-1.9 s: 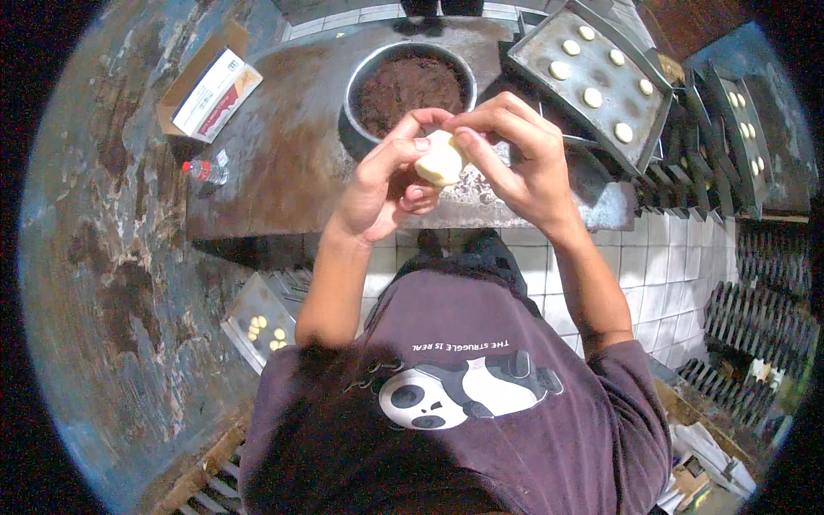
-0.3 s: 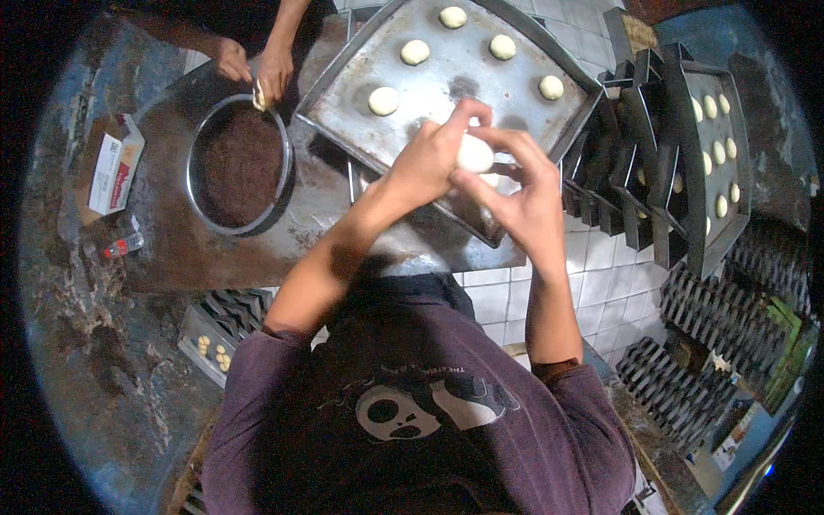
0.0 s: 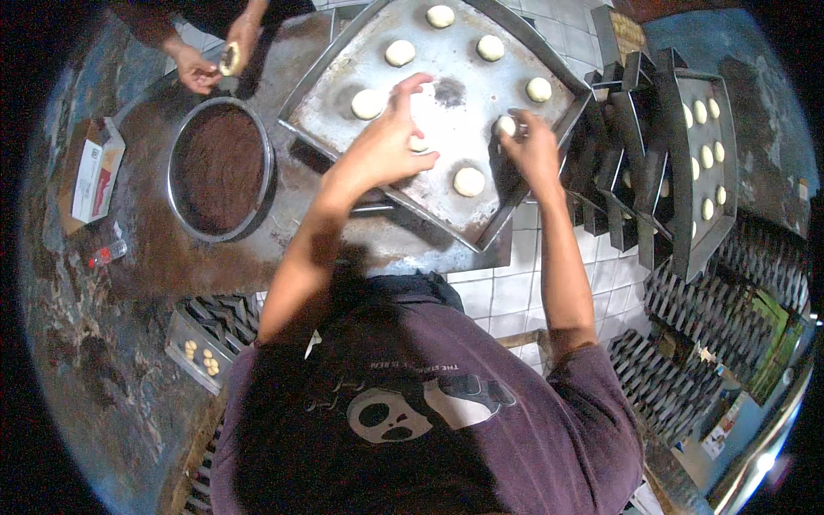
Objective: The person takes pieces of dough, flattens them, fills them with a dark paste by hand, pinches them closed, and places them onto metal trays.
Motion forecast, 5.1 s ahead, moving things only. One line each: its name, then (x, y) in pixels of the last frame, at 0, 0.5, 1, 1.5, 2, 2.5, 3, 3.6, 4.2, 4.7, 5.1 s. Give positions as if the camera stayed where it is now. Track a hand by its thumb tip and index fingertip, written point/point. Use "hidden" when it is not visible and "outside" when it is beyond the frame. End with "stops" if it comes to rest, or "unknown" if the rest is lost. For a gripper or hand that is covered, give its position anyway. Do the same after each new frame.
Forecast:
pale dough piece: hidden hidden hidden hidden hidden hidden (454, 143) (436, 191) (254, 255) (237, 273) (190, 292)
left hand: (437, 154)/(426, 77) (288, 216)/(248, 182) (276, 237)/(240, 209) outside outside (261, 507)/(260, 500) (279, 309)/(276, 303) (334, 237)/(343, 223) (198, 230)/(237, 240) (258, 284)/(243, 253) (211, 296)/(201, 282)
right hand: (504, 132)/(515, 114) (545, 86)/(523, 93) (510, 91)/(524, 78) (586, 180)/(575, 146) (452, 296)/(443, 289) (428, 342)/(422, 343) (433, 183)/(445, 164) (447, 192)/(435, 182) (241, 219)/(250, 213) (282, 229)/(305, 226) (357, 260)/(353, 246)

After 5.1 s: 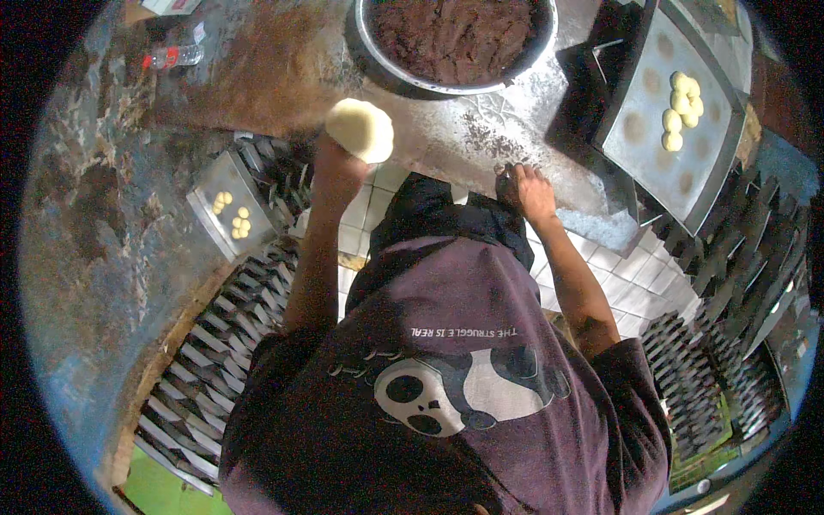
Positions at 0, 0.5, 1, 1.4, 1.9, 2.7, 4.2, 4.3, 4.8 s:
pale dough piece: (360, 130) (344, 128) (350, 139) (358, 131) (417, 101) (555, 176) (695, 218) (698, 244) (659, 159)
small metal spoon: (507, 176) (505, 147) (479, 60) (492, 73) (433, 90) hidden hidden hidden hidden
left hand: (381, 150)/(371, 123) (358, 141)/(356, 117) (382, 149)/(367, 132) (385, 142)/(361, 119) (447, 122)/(425, 87) (549, 202)/(548, 165) (725, 266)/(746, 232) (723, 276)/(752, 245) (656, 170)/(675, 133)
right hand: (519, 186)/(521, 171) (513, 154)/(516, 139) (503, 69)/(483, 49) (508, 81)/(506, 67) (485, 129)/(454, 104) (558, 220)/(573, 156) (700, 260)/(697, 224) (702, 254)/(702, 215) (665, 182)/(671, 153)

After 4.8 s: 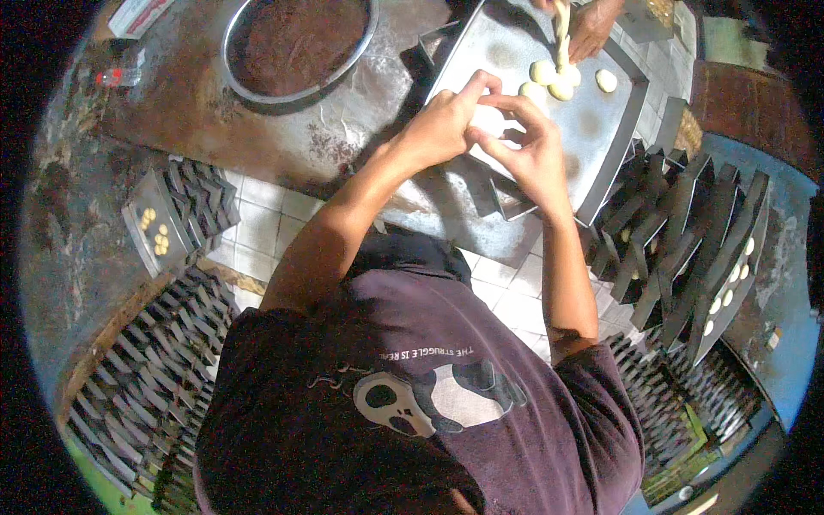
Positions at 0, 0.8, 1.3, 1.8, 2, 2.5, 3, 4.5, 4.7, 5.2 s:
pale dough piece: (487, 122) (473, 109) stops
pale dough piece: (535, 117) (535, 117) (513, 141) (388, 102) (324, 106) (272, 149) (204, 135) (297, 152) (332, 157) (395, 161)
small metal spoon: hidden hidden hidden hidden hidden (362, 176) (291, 73) hidden hidden hidden
left hand: (484, 136)/(495, 83) (343, 204)/(310, 160) (393, 142)/(388, 113) (356, 54)/(386, 94) (312, 51)/(329, 64) (280, 158)/(274, 131) (222, 138)/(216, 130) (312, 178)/(321, 148) (340, 182)/(353, 157) (381, 143)/(406, 138)
right hand: (475, 136)/(483, 103) (530, 98)/(537, 81) (523, 141)/(518, 135) (383, 83)/(391, 92) (347, 58)/(340, 65) (371, 182)/(383, 170) (311, 78)/(299, 66) (290, 180)/(300, 121) (343, 152)/(351, 137) (401, 176)/(405, 142)

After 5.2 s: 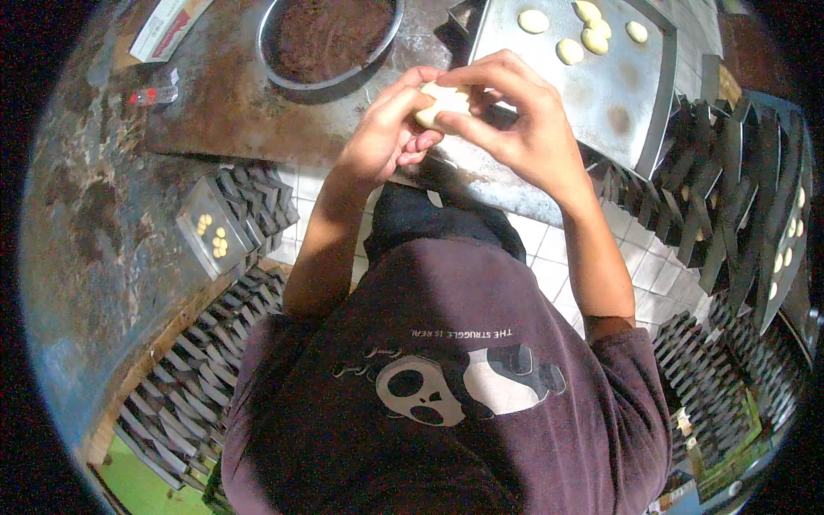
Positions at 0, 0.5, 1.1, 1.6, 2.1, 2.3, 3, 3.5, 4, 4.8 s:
pale dough piece: (444, 103) (451, 92) (512, 74) (514, 64) (588, 95) (584, 96) (572, 96) stops
pale dough piece: (569, 51) (569, 51) (569, 51) (569, 51) (569, 51) (569, 51) (563, 60) (409, 28) (320, 95) (259, 120)
left hand: (428, 93)/(452, 89) (450, 80)/(458, 75) (557, 92)/(546, 48) (537, 85)/(525, 17) (561, 103)/(566, 30) (500, 94)/(489, 24) (475, 82)/(458, 53) outside/(407, 23) (351, 101)/(353, 68) (272, 121)/(277, 109)
right hand: (452, 116)/(450, 85) (453, 115)/(451, 63) (501, 83)/(505, 56) (538, 153)/(518, 123) (584, 103)/(588, 83) (558, 109)/(561, 76) (561, 63)/(556, 53) (396, 16)/(412, 22) (310, 44)/(333, 58) (360, 53)/(350, 48)

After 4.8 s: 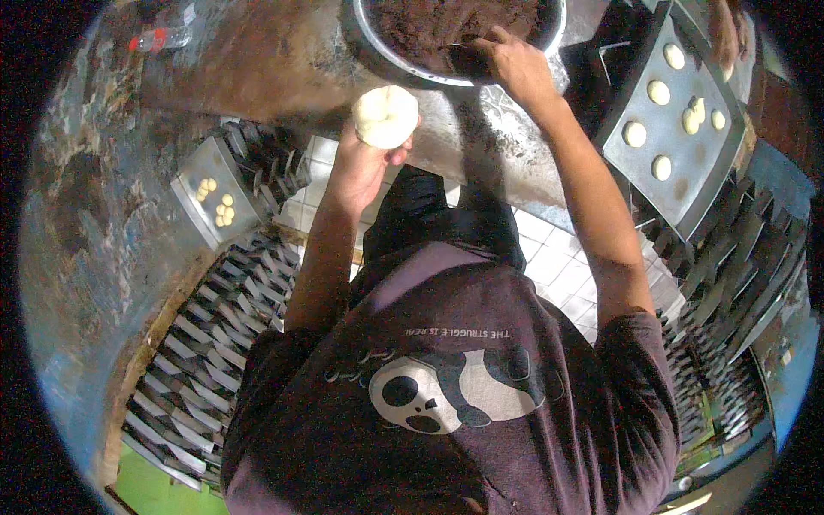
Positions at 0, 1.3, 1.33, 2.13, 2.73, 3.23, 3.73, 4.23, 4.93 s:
pale dough piece: (385, 116) (494, 133) (502, 138) (637, 214) (649, 214) (672, 198) (698, 237) (680, 213) (682, 198)
small metal spoon: (465, 48) (520, 161) (528, 170) stops
left hand: (401, 120)/(406, 103) (510, 152)/(494, 124) (517, 160)/(501, 130) (637, 202)/(639, 190) (657, 209)/(655, 196) (702, 225)/(702, 197) (716, 272)/(741, 240) (680, 225)/(701, 207) (583, 169)/(587, 111)
right hand: (494, 53)/(478, 40) (534, 173)/(538, 163) (535, 176)/(541, 158) (635, 242)/(666, 201) (654, 240)/(678, 205) (673, 230)/(679, 197) (705, 257)/(698, 232) (684, 231)/(697, 212) (675, 175)/(684, 154)

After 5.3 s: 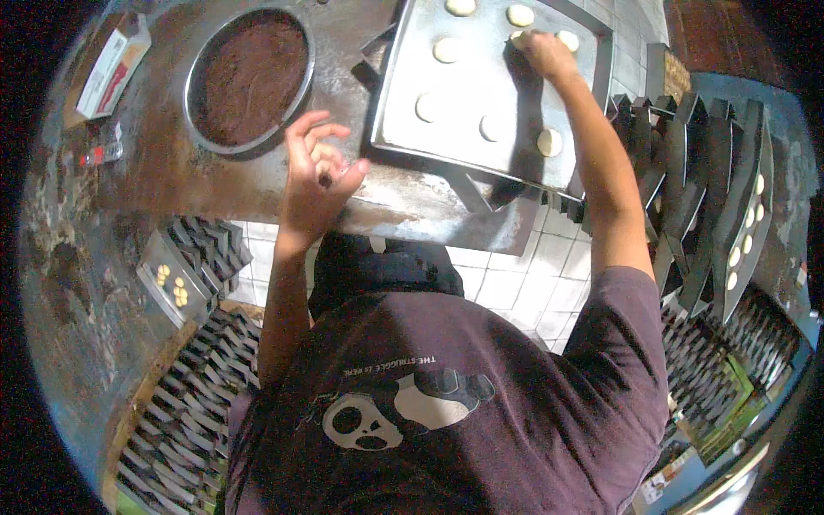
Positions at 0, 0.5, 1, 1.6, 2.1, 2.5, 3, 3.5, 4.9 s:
pale dough piece: (520, 40) (296, 145) (229, 204) (205, 198) (196, 194) (207, 175) (262, 182) (309, 173) (398, 122)
small metal spoon: (377, 203) hidden hidden (289, 150) (263, 127) (200, 175) hidden hidden hidden
left hand: (362, 160)/(326, 113) (259, 114)/(302, 124) (263, 182)/(258, 157) (215, 202)/(207, 186) (213, 194)/(205, 184) (229, 176)/(214, 161) (285, 188)/(275, 171) (317, 177)/(327, 165) (442, 128)/(434, 88)
right hand: (526, 46)/(524, 40) (292, 168)/(300, 139) (203, 173)/(220, 173) (315, 156)/(309, 144) (278, 129)/(271, 116) (241, 178)/(218, 169) (290, 206)/(293, 161) (323, 190)/(318, 135) (394, 136)/(412, 97)

